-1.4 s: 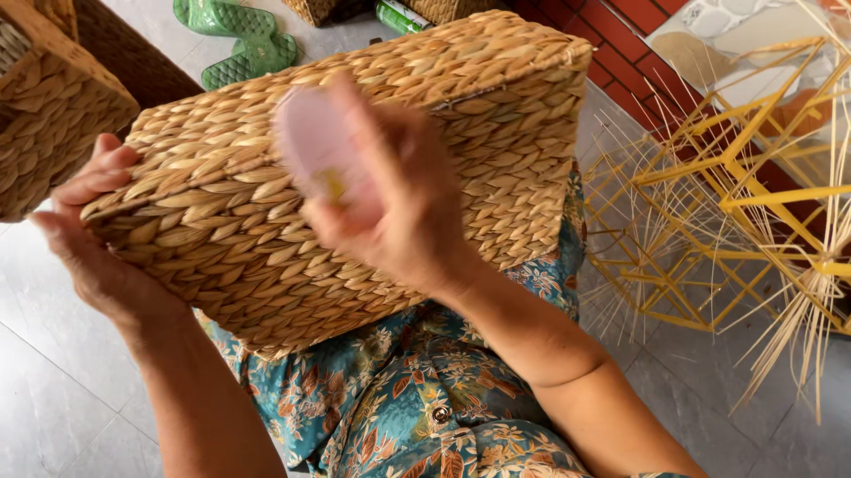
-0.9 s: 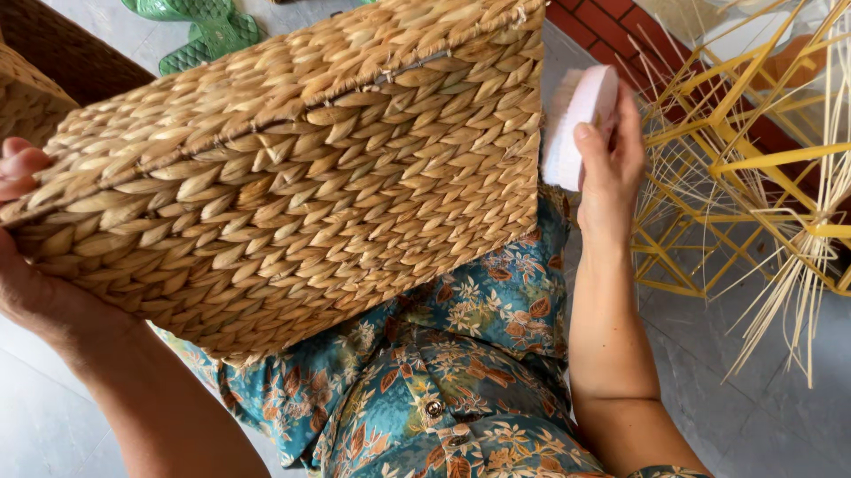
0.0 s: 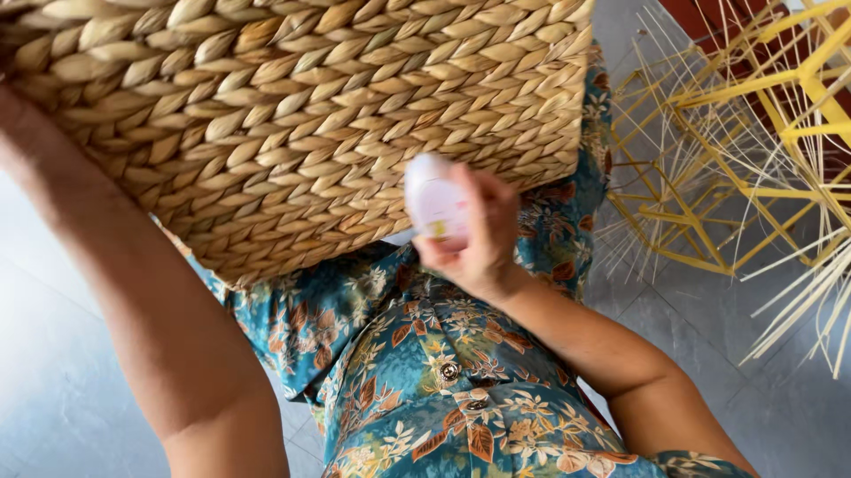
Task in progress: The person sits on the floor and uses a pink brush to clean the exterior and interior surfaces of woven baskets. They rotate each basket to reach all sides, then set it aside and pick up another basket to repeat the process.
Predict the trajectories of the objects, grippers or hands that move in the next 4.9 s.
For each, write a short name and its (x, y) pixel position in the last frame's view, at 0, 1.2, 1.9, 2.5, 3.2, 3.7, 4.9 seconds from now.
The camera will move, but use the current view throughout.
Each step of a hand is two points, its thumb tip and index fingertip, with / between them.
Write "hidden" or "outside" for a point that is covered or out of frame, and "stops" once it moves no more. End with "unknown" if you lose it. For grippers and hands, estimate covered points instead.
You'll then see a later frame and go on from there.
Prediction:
pink oval scrub brush: (437, 202) (272, 262) (257, 183) (580, 16) (560, 59) outside (545, 12)
deep woven basket with handle slots: (312, 113) (415, 72) (384, 67) (352, 93) (340, 94) (368, 79) (365, 78)
left hand: outside/(4, 35) (62, 30)/(115, 24) (9, 7)/outside outside outside (13, 40)/outside (210, 148)/(230, 132)
right hand: (418, 229)/(461, 172) (286, 280)/(250, 222) (278, 216)/(263, 124) (539, 44)/outside (535, 83)/(615, 21) outside outside

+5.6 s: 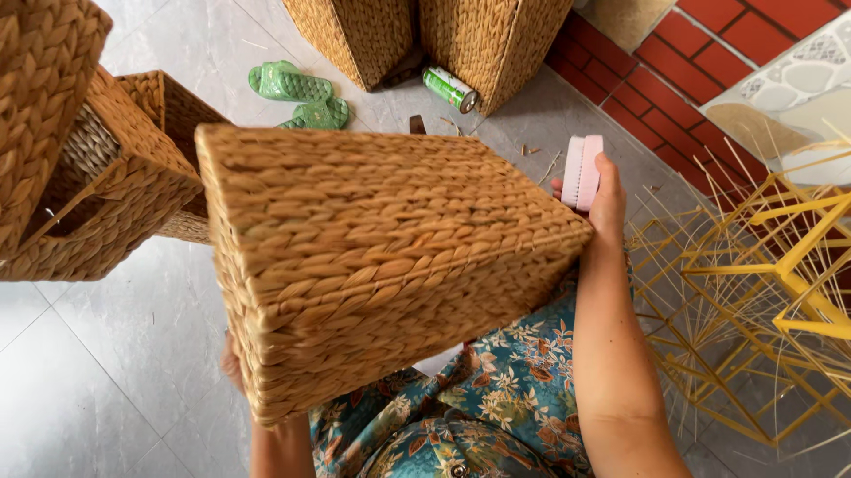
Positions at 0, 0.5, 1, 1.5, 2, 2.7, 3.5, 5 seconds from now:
pink oval scrub brush: (581, 173) (587, 160) (563, 143) (541, 131) (533, 129) (528, 121) (457, 131) (393, 151)
deep woven basket with handle slots: (386, 259) (249, 174) (232, 64) (263, 79) (313, 105) (287, 73) (277, 54) (277, 54)
green gas canister with torch head: (449, 89) (449, 89) (449, 89) (449, 89) (449, 89) (449, 89) (449, 89) (441, 69)
left hand: (232, 329)/(248, 296) (163, 255)/(117, 190) (149, 69)/(109, 31) (242, 80)/(203, 53) (286, 78)/(261, 71) (273, 53)/(240, 38) (454, 145)/(464, 148) (395, 136)/(406, 162)
right hand: (602, 158)/(577, 161) (614, 146)/(587, 144) (588, 125)/(563, 126) (560, 113)/(548, 108) (552, 111)/(539, 104) (542, 104)/(536, 101) (468, 130)/(469, 106) (447, 92)/(460, 59)

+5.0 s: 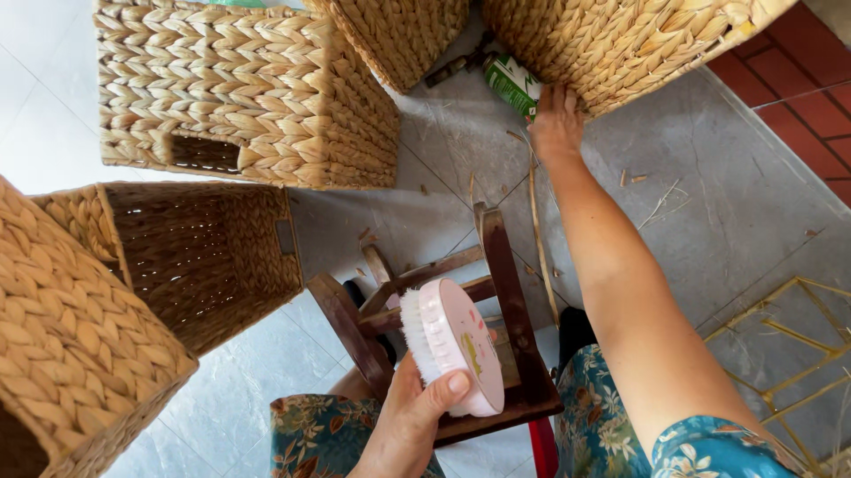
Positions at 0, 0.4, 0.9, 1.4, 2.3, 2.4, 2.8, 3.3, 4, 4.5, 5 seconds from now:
pink oval scrub brush: (452, 348) (459, 360) (457, 353) (465, 354) (469, 339) (468, 342) (476, 335) (518, 300) (570, 69) (600, 26) (659, 5)
green gas canister with torch head: (513, 84) (523, 158) (528, 212) (707, 168) (742, 98) (742, 97) (759, 105) stops
large woven basket: (632, 46) (632, 46) (632, 46) (632, 46) (632, 46) (632, 46) (632, 46) (632, 46) outside outside (532, 21)
left hand: (459, 376)/(468, 327) (467, 381)/(467, 337) (466, 375)/(464, 337) (477, 377)/(466, 333) (482, 359)/(468, 320) (482, 359)/(467, 320) (490, 361)/(480, 318) (552, 352)/(494, 269) (521, 300)/(512, 261) (499, 285)/(490, 247) (509, 277)/(505, 244)
right hand: (518, 114)/(543, 61) (529, 195)/(545, 168) (497, 177)/(527, 142) (724, 127)/(775, 114) outside (836, 28)/outside (707, 124)/(783, 113) (518, 336)/(484, 269) (541, 109)/(623, 17) (545, 53)/outside outside

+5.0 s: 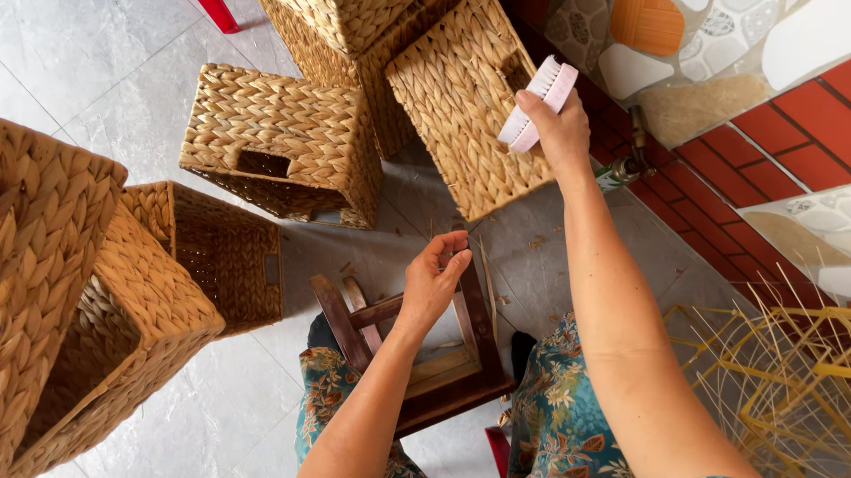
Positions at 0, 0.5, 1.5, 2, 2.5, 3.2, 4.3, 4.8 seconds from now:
pink oval scrub brush: (537, 104) (516, 153) (622, 85) (557, 67) (503, 117) (414, 200) outside (538, 322)
large woven basket: (476, 109) (459, 156) (528, 128) (570, 140) stops
medium rectangular woven basket: (352, 20) (352, 20) (352, 20) (352, 20) (372, 22) (405, 26) (424, 71) (430, 319)
small shallow woven basket: hidden hidden hidden hidden hidden (401, 12) (398, 79) (418, 323)
left hand: (467, 253)/(463, 236) (444, 248)/(440, 230) (441, 245)/(437, 229) (454, 240)/(452, 225) (417, 240)/(416, 224) (356, 227)/(353, 193) (366, 229)/(342, 226) (278, 347)/(276, 331)
right hand: (522, 95)/(541, 83) (497, 148)/(523, 132) (625, 54)/(633, 48) (544, 56)/(558, 36) unknown

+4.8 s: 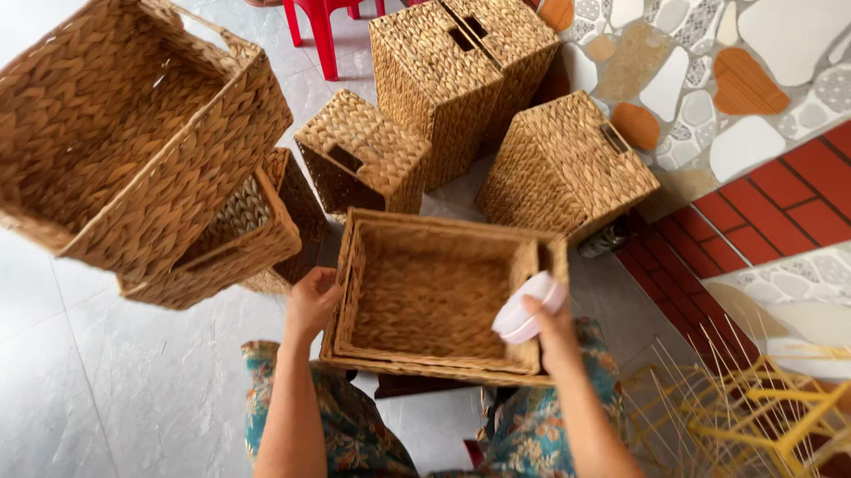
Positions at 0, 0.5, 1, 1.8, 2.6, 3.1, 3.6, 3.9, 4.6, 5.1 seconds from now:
pink oval scrub brush: (529, 307) (510, 339) (507, 332) (534, 321) (573, 357) (650, 408) outside outside outside outside
medium rectangular woven basket: (445, 299) (442, 334) (440, 350) (441, 333) (446, 340) (429, 357) (425, 326) (444, 330) (464, 185) (421, 92)
small shallow woven basket: (439, 292) (440, 314) (438, 327) (442, 314) (446, 334) (475, 355) (640, 388) (691, 399) (719, 401) (674, 386)
left hand: (335, 281)/(336, 271) (348, 320)/(336, 304) (343, 364)/(334, 346) (343, 340)/(340, 335) (329, 348)/(332, 336) (344, 348)/(350, 339) (349, 342)/(326, 314) (351, 345)/(343, 323) (356, 217)/(341, 188) (377, 134)/(344, 121)
right hand: (527, 302)/(537, 282) (501, 331)/(511, 309) (496, 326)/(502, 306) (536, 314)/(534, 299) (583, 359)/(564, 323) (690, 417)/(624, 352) outside outside outside outside

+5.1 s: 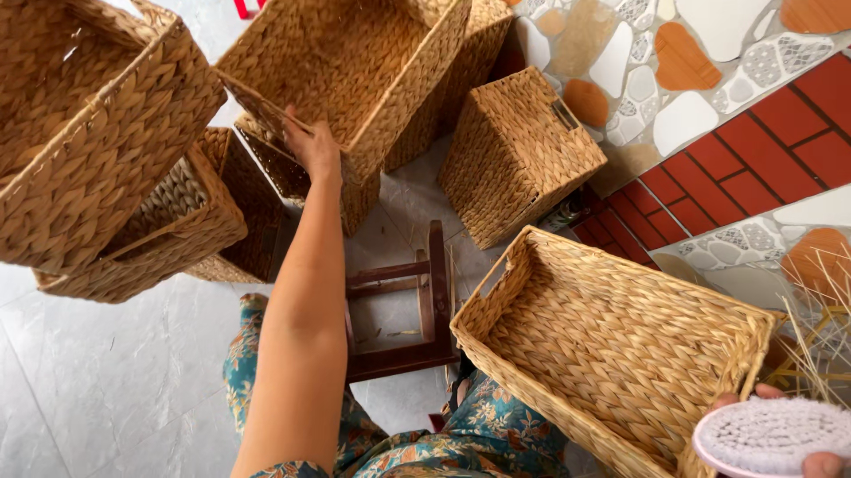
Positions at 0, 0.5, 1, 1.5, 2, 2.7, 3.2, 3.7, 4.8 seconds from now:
pink oval scrub brush: (774, 438) (678, 407) (565, 315) (541, 298) (499, 332) (540, 335) (406, 352) (424, 360) (359, 419)
medium rectangular woven basket: (348, 66) (334, 92) (334, 92) (334, 92) hidden hidden hidden hidden hidden
small shallow woven basket: (612, 352) (525, 358) (421, 380) (431, 373) (413, 374) (426, 369) stops
left hand: (317, 112)/(283, 98) (384, 293)/(387, 277) (289, 373)/(292, 324) (310, 355)/(318, 330) (312, 328)/(332, 328) (313, 311)/(332, 330) stops
right hand: (813, 437)/(771, 401) (719, 417)/(688, 367) (607, 304)/(546, 302) (566, 286)/(558, 279) (495, 356)/(510, 307) (508, 348)/(545, 310) (399, 375)/(413, 324) (411, 379)/(430, 329) (359, 453)/(356, 392)

